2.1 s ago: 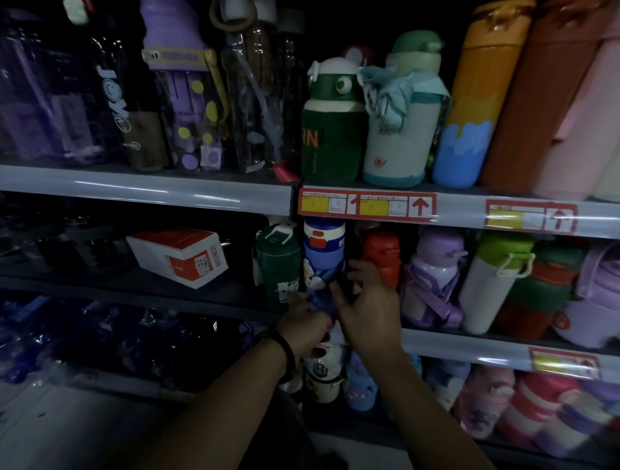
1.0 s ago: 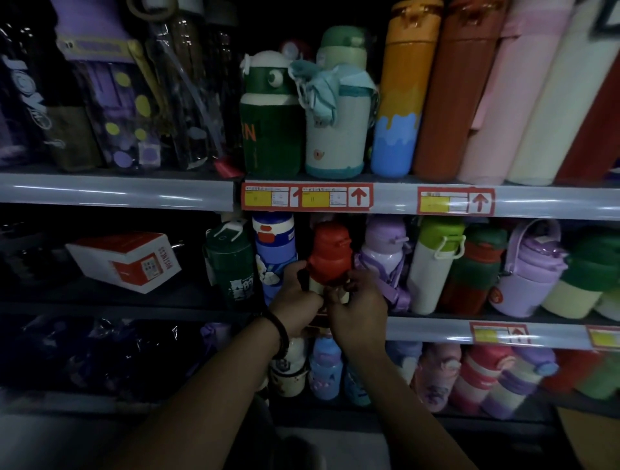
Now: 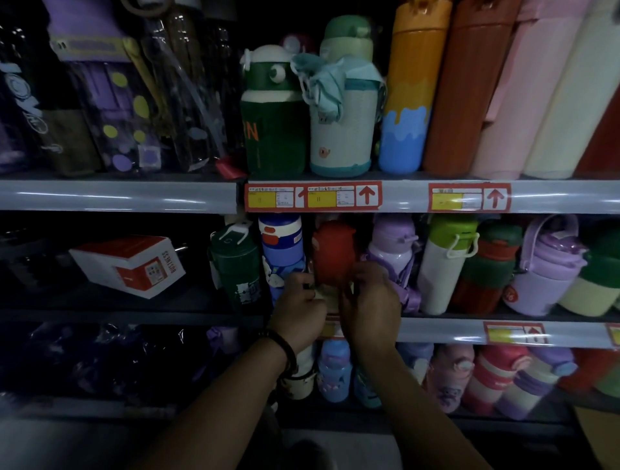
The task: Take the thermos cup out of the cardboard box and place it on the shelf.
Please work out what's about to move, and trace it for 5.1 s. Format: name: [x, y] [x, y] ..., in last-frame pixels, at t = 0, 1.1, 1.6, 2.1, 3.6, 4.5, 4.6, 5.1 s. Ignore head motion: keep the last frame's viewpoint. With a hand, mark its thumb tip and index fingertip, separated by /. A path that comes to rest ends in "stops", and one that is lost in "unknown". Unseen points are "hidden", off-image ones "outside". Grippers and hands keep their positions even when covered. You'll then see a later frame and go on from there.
left hand: [318, 305]/[315, 279] [337, 304]/[324, 267] [327, 297]/[319, 275] [335, 302]/[326, 277] [405, 310]/[388, 292] [382, 317]/[402, 306] [375, 321]/[397, 319] [372, 333]/[393, 320]
right hand: [348, 290]/[350, 276] [365, 276]/[367, 278] [356, 277]/[360, 271] [339, 288]/[346, 288] [421, 298]/[424, 303] [386, 280]/[404, 276] [380, 270]/[407, 265] [363, 264]/[412, 242]

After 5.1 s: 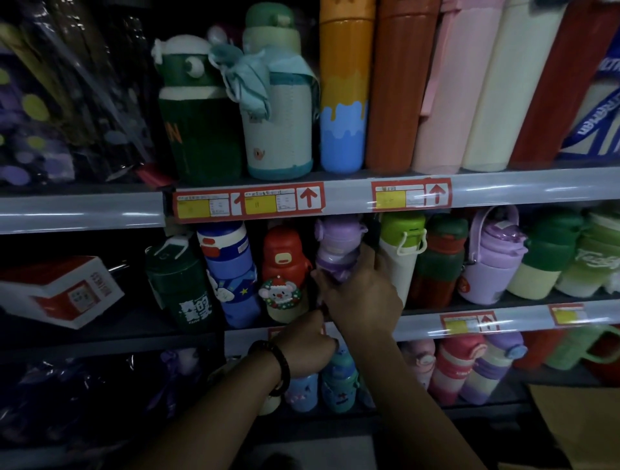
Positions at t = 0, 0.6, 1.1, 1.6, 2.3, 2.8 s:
left hand: [329, 341]/[350, 324] [335, 323]/[337, 267] [336, 314]/[325, 250] [341, 306]/[332, 244] [338, 310]/[326, 255] [335, 320]/[340, 260]
right hand: [316, 269]/[365, 242] [324, 274]/[362, 241] [338, 290]/[366, 246] [360, 286]/[371, 258] [355, 290]/[366, 265] [339, 288]/[366, 271]

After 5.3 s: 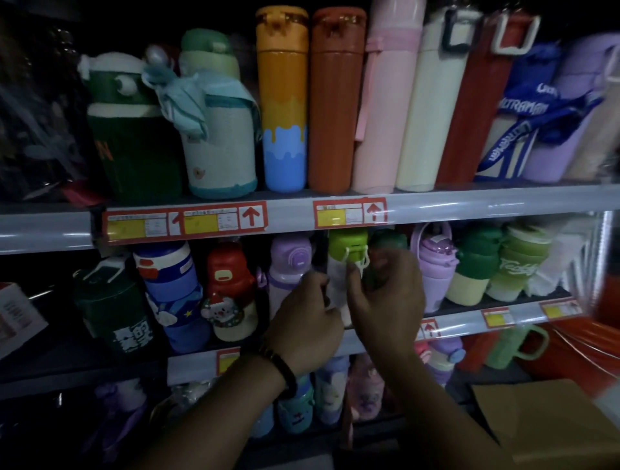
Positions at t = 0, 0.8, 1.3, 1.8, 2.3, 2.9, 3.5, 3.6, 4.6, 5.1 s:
left hand: [335, 302]/[336, 288] [344, 296]/[343, 252] [348, 301]/[344, 249] [346, 310]/[359, 261] [353, 306]/[340, 251] [336, 312]/[327, 257] [335, 313]/[319, 253] [339, 307]/[328, 250] [356, 323]/[328, 265] unknown
right hand: [354, 267]/[374, 263] [340, 254]/[367, 249] [361, 256]/[375, 241] [374, 255]/[373, 241] [374, 261]/[373, 243] [332, 273]/[371, 248] [332, 284]/[366, 265] [333, 286]/[364, 267] unknown

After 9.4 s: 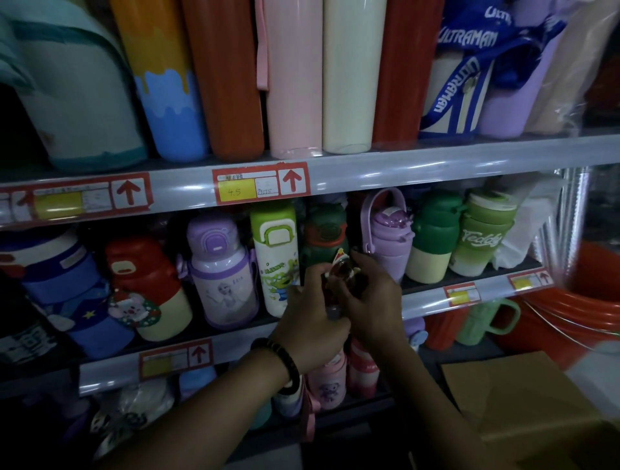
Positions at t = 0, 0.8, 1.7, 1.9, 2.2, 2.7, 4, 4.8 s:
lilac thermos with handle and strap: [388, 243] [388, 243] [392, 241] [392, 242] [394, 241] [411, 250] [447, 294] [437, 308]
left hand: [350, 316]/[338, 265] [336, 323]/[317, 283] [390, 281]/[408, 245] [386, 291]/[383, 231] [396, 296]/[377, 230] [405, 298]/[382, 239] [405, 271]/[380, 253] [390, 241]/[374, 242]
right hand: [335, 277]/[349, 252] [331, 283]/[346, 272] [380, 253]/[414, 233] [363, 260]/[407, 228] [366, 254]/[404, 223] [385, 266]/[418, 236] [452, 281]/[423, 270] [424, 307]/[406, 267]

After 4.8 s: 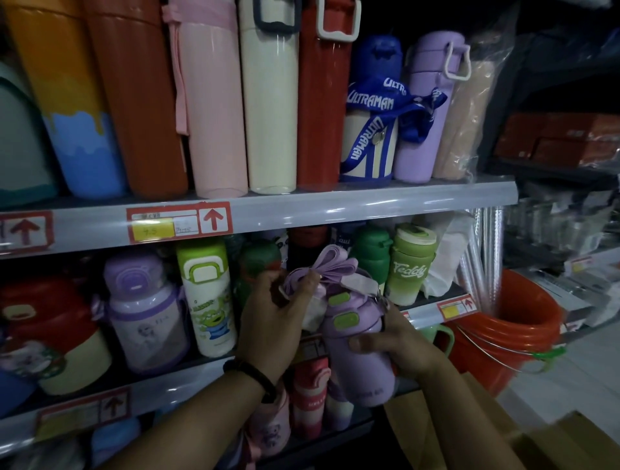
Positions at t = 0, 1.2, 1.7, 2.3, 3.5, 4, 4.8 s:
lilac thermos with handle and strap: [356, 341] [330, 313] [328, 300] [329, 285] [322, 283] [322, 286] [323, 289]
left hand: [312, 276]/[300, 277] [306, 274]/[296, 258] [302, 264]/[293, 234] [311, 290]/[309, 248] [333, 323]/[318, 269] [323, 316]/[306, 324] [322, 330]/[305, 316]
right hand: [345, 340]/[335, 300] [329, 299]/[326, 265] [326, 290]/[334, 251] [325, 275]/[338, 243] [326, 284]/[335, 250] [332, 318]/[341, 262] [334, 303]/[338, 247]

